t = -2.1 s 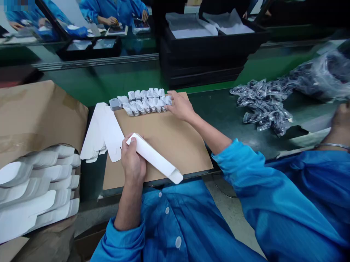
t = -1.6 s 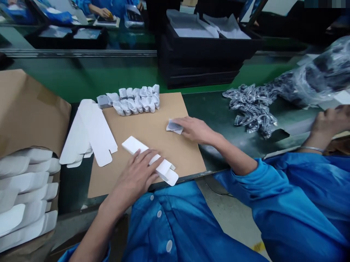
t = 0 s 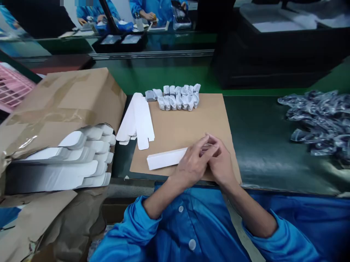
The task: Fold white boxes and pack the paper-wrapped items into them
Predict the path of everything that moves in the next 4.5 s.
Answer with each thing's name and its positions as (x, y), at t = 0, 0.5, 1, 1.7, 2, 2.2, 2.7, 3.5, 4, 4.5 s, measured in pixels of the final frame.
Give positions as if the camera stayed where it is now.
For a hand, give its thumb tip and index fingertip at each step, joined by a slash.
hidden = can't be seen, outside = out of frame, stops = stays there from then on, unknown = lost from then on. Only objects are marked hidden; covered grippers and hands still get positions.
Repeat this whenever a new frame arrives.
white cardboard box: (176, 156) (225, 147) (263, 136) (263, 136) hidden hidden hidden hidden hidden hidden
white cardboard box: (144, 121) (144, 120) (151, 112) (188, 163) (190, 162) (195, 160) (181, 142) (189, 168) (191, 171) (190, 167)
left hand: (205, 157)/(214, 145) (150, 138)/(137, 130) (145, 145)/(143, 138) (164, 177)/(166, 160) (164, 167)/(164, 159) (167, 162)/(167, 156) (189, 163)/(163, 130) (195, 166)/(188, 144) (200, 171)/(196, 149) (201, 166)/(194, 150)
right hand: (204, 148)/(208, 133) (240, 138)/(243, 129) unknown

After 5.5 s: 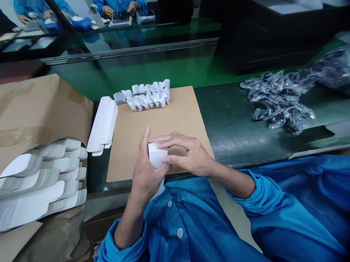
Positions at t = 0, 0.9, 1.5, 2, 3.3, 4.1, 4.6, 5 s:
white cardboard box: (157, 164) (163, 153) (173, 144) (148, 158) (146, 156) (214, 133) (220, 139) (220, 139)
white cardboard box: (103, 124) (103, 124) (103, 124) (103, 124) (103, 124) (105, 121) (149, 123) (160, 157)
paper-wrapped item: (166, 97) (166, 97) (166, 97) (174, 96) (172, 150) hidden hidden hidden
left hand: (172, 156)/(149, 128) (160, 157)/(144, 133) (167, 161)/(159, 135) (159, 161)/(166, 146) (159, 160)/(173, 157) (122, 135)/(107, 121) (138, 154)/(133, 141) (133, 157)/(134, 153)
right hand: (163, 157)/(157, 150) (174, 155)/(165, 146) (178, 146)/(176, 146) (175, 101)/(173, 98) (176, 153)/(171, 147) (220, 118)/(216, 105) (151, 143)/(153, 129) (168, 167)/(161, 147)

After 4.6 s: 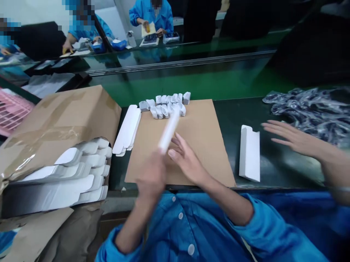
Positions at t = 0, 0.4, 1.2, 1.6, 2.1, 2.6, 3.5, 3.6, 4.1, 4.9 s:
white cardboard box: (168, 132) (176, 167) (189, 138) (179, 172) (176, 175) (177, 174) (165, 160) (171, 161) (168, 162) (164, 164)
paper-wrapped item: (186, 98) (186, 98) (186, 98) (186, 98) (186, 98) (186, 98) (186, 98) (186, 98) (193, 99) (199, 167)
left hand: (159, 161)/(155, 148) (156, 163)/(156, 159) (151, 160)/(147, 143) (182, 161)/(164, 142) (185, 173)/(177, 158) (186, 169)/(164, 146) (156, 145)/(142, 138) (169, 155)/(151, 137) (175, 168)/(176, 153) (183, 170)/(190, 177)
right hand: (173, 152)/(174, 138) (187, 178)/(182, 157) (190, 155)/(193, 141) (178, 162)/(175, 142) (191, 133)/(188, 143) (180, 159)/(179, 156) (181, 176)/(174, 159) (183, 170)/(174, 161) (195, 105)/(193, 104) (209, 167)/(200, 158)

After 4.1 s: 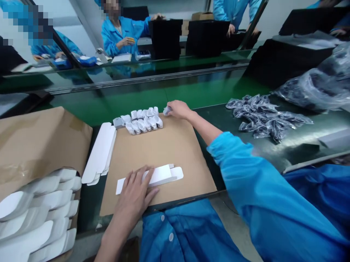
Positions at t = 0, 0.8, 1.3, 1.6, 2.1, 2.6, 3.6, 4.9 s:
white cardboard box: (149, 179) (145, 182) (140, 186) (143, 189) (142, 194) (141, 191) (227, 154) hidden
white cardboard box: (99, 152) (99, 152) (99, 152) (99, 152) (99, 152) (99, 152) (102, 146) (162, 182)
paper-wrapped item: (167, 111) (180, 177) (172, 174) (173, 180) (174, 184) (173, 180) hidden hidden
left hand: (156, 184)/(155, 168) (164, 185)/(173, 190) (162, 183)/(171, 180) (163, 189)/(172, 185) (162, 196)/(170, 200) (163, 190)/(169, 185) (110, 158)/(99, 149) (141, 186)/(141, 180)
right hand: (169, 116)/(168, 115) (188, 176)/(179, 168) (174, 178)/(170, 171) (180, 184)/(172, 177) (182, 188)/(173, 179) (174, 186)/(170, 171) (228, 137)/(224, 130) (167, 193)/(159, 170)

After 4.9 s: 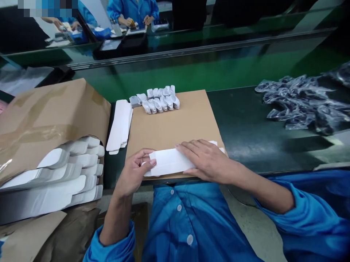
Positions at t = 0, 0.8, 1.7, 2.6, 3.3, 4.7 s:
white cardboard box: (178, 160) (165, 158) (172, 165) (174, 168) (162, 162) (157, 160)
paper-wrapped item: (176, 103) (176, 103) (176, 103) (176, 103) (176, 103) (190, 154)
left hand: (158, 160)/(157, 155) (175, 149)/(154, 133) (180, 162)/(158, 135) (181, 164)/(168, 137) (159, 141)/(147, 134) (172, 162)/(185, 162)
right hand: (182, 170)/(176, 149) (171, 171)/(168, 146) (173, 150)/(172, 148) (179, 150)/(174, 151) (172, 124)/(168, 111) (195, 157)/(188, 150)

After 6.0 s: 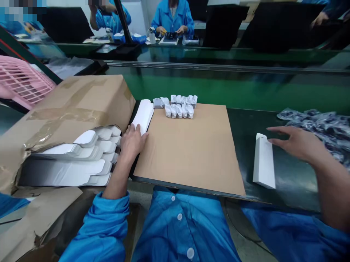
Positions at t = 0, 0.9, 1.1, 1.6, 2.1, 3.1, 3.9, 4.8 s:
white cardboard box: (141, 120) (190, 169) (192, 169) (199, 140) (189, 172) (191, 174) (191, 172) (183, 176)
left hand: (145, 131)/(139, 124) (167, 164)/(171, 159) (166, 164)/(170, 158) (176, 168)/(162, 138) (193, 170)/(186, 152) (196, 169)/(187, 140) (197, 172)/(186, 139) (188, 162)/(172, 138)
right hand: (269, 138)/(267, 128) (194, 179)/(193, 153) (196, 177)/(195, 158) (206, 161)/(211, 145) (204, 153)/(196, 149) (198, 157)/(195, 153) (198, 153)/(193, 150) (185, 161)/(179, 148)

